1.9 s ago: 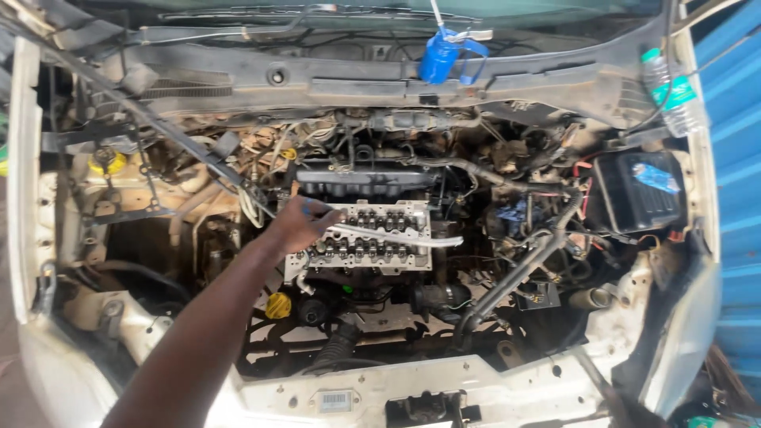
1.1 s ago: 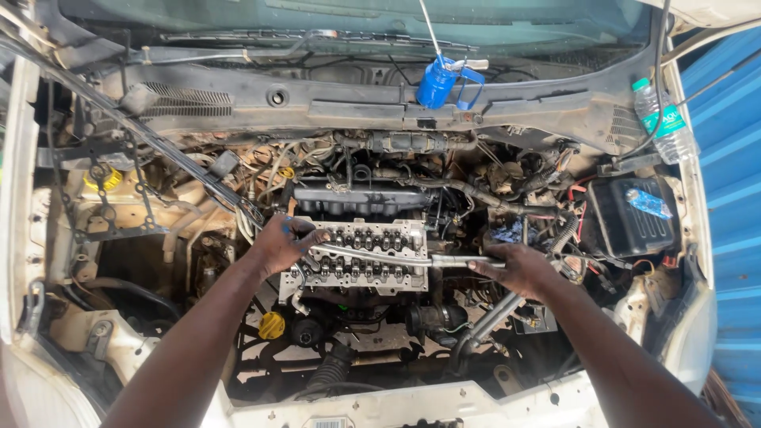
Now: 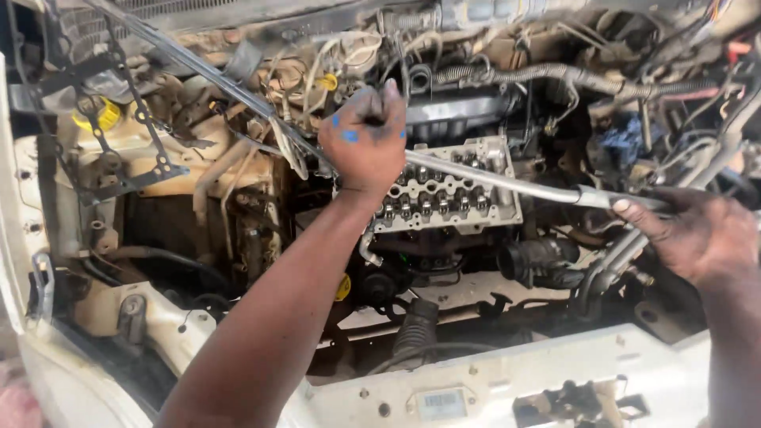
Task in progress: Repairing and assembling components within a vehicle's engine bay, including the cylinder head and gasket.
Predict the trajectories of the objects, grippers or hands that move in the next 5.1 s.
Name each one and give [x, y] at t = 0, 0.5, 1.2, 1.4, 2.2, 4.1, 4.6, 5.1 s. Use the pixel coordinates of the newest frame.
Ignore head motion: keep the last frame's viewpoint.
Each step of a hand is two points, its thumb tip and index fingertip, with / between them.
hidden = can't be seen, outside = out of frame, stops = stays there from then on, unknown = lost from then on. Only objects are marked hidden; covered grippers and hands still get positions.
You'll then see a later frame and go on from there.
long bent silver wrench bar: [476, 175] [448, 225] [479, 156] [465, 126] [447, 74] [446, 139] [542, 137] outside
metal extension pipe: [648, 206] [580, 351] [668, 196] [645, 128] [574, 27] [577, 244] [659, 266] [742, 288]
left hand: [392, 87]/[376, 128] [410, 92]/[382, 122] [382, 75]/[383, 90] [370, 74]/[362, 77] [366, 48]/[374, 71] [388, 2]/[395, 27] outside/[375, 26] outside
right hand: [618, 217]/[660, 205] [586, 350]/[630, 356] [654, 208]/[675, 192] [628, 144]/[649, 130] [566, 39]/[581, 13] [583, 252]/[619, 266] unknown

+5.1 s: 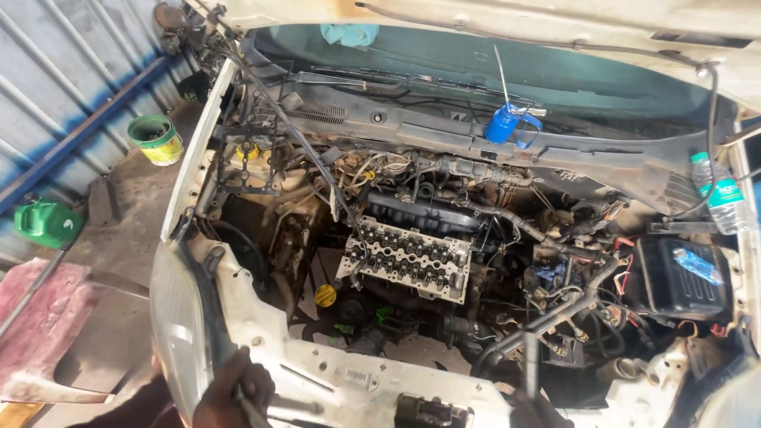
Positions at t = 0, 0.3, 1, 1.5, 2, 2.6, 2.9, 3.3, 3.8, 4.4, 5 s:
metal extension pipe: [531, 371] [447, 420] hidden hidden hidden hidden hidden hidden hidden hidden hidden
left hand: [241, 352]/[242, 383] outside [200, 143]/[195, 146] [145, 297]/[150, 294] [179, 335]/[201, 315] [339, 273]/[328, 267] [362, 258]/[357, 257] [366, 262]/[356, 256] [367, 267]/[357, 269] [347, 247]/[343, 248] [348, 252]/[348, 250]
right hand: [507, 399]/[504, 396] [434, 425]/[436, 411] outside outside outside [397, 269]/[403, 266] [404, 254]/[413, 249] [405, 259]/[414, 257] [405, 262]/[412, 259] [384, 254]/[392, 252] [358, 253]/[366, 249]

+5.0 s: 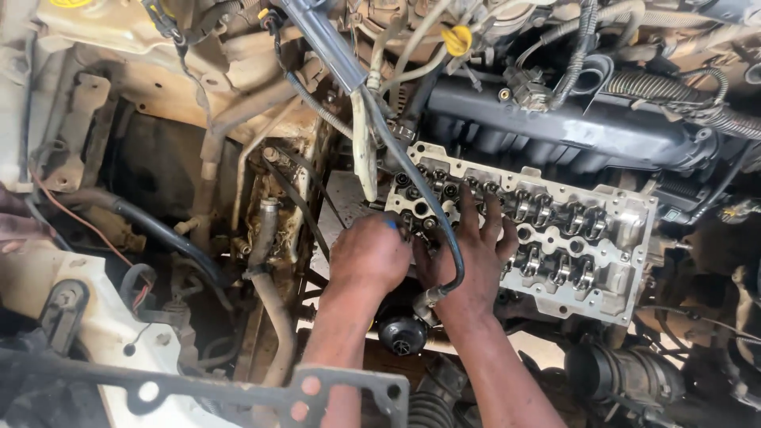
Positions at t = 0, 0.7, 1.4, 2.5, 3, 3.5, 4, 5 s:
thin black hose with metal end fitting: [422, 184] [422, 184] [422, 184] [444, 203] [337, 177] [282, 122] [272, 138] [304, 168]
left hand: [396, 242]/[393, 234] [410, 255]/[406, 253] [405, 244]/[404, 235] [457, 217]/[475, 221] [351, 220]/[332, 175] [274, 125]/[272, 102] [256, 145]/[252, 146] [330, 215]/[306, 215]
right hand: [417, 243]/[433, 233] [434, 251]/[443, 224] [434, 245]/[445, 235] [673, 260]/[697, 253] [650, 229]/[666, 247] [641, 222]/[666, 237] [669, 221]/[667, 249] [678, 215]/[686, 247]

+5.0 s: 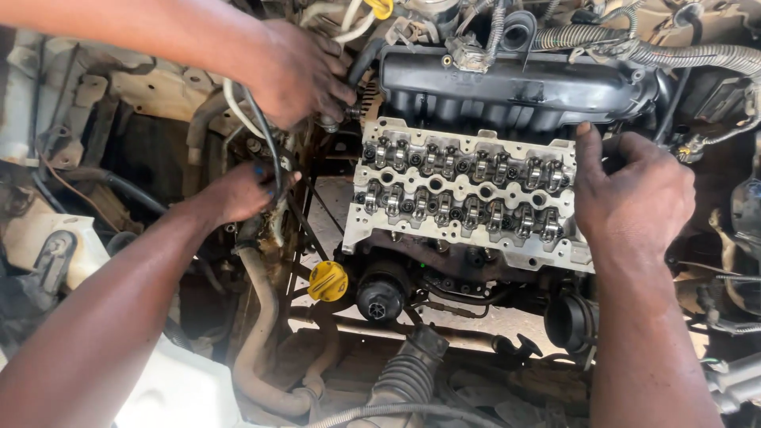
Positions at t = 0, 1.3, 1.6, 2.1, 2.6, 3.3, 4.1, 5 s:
dark metal engine gasket: hidden [326, 188] [434, 174] [484, 164] [504, 155] [476, 201] stops
thin black hose with metal end fitting: [270, 143] [253, 161] stops
left hand: [296, 181]/[281, 188] [276, 416]/[316, 362] [365, 344]/[367, 301] [420, 255]/[449, 238] [333, 173]/[353, 178] [360, 190]/[367, 188] [366, 213]/[360, 179] [362, 211]/[361, 188]
right hand: [581, 128]/[601, 160] [459, 213]/[327, 179] [464, 417]/[473, 287] [541, 225]/[520, 218] [561, 220]/[542, 210] [650, 233]/[649, 231] [617, 257]/[635, 240] [609, 255]/[631, 232]

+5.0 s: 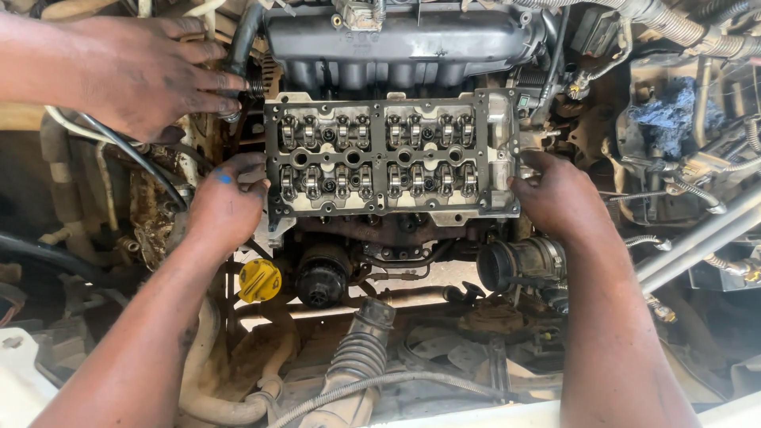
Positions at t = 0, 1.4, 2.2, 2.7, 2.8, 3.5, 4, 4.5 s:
left hand: [265, 183]/[260, 158] [258, 197]/[265, 179] [257, 202]/[260, 169] [283, 205]/[255, 157] [289, 215]/[264, 158] outside/[124, 388] [109, 427]/[112, 385] [123, 427]/[133, 385]
right hand: [514, 182]/[530, 157] [514, 183]/[530, 159] [516, 181]/[533, 152] [532, 162]/[546, 145] [530, 160]/[545, 143] [510, 154]/[530, 131] [577, 359]/[581, 319] [591, 420]/[589, 388]

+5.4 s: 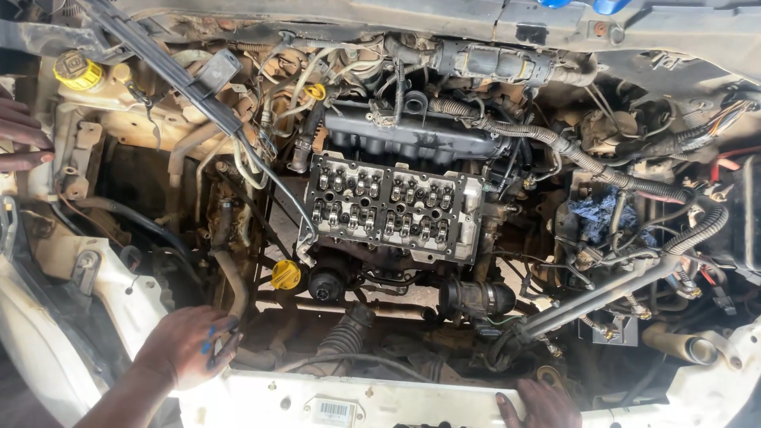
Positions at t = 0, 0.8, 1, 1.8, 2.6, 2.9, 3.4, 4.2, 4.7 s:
right hand: [500, 394]/[520, 389] [501, 392]/[520, 383] [501, 393]/[520, 383] [503, 391]/[521, 377] [505, 391]/[524, 376] [501, 386]/[519, 373] [501, 393]/[520, 383] [506, 405]/[525, 404] [505, 404]/[525, 407]

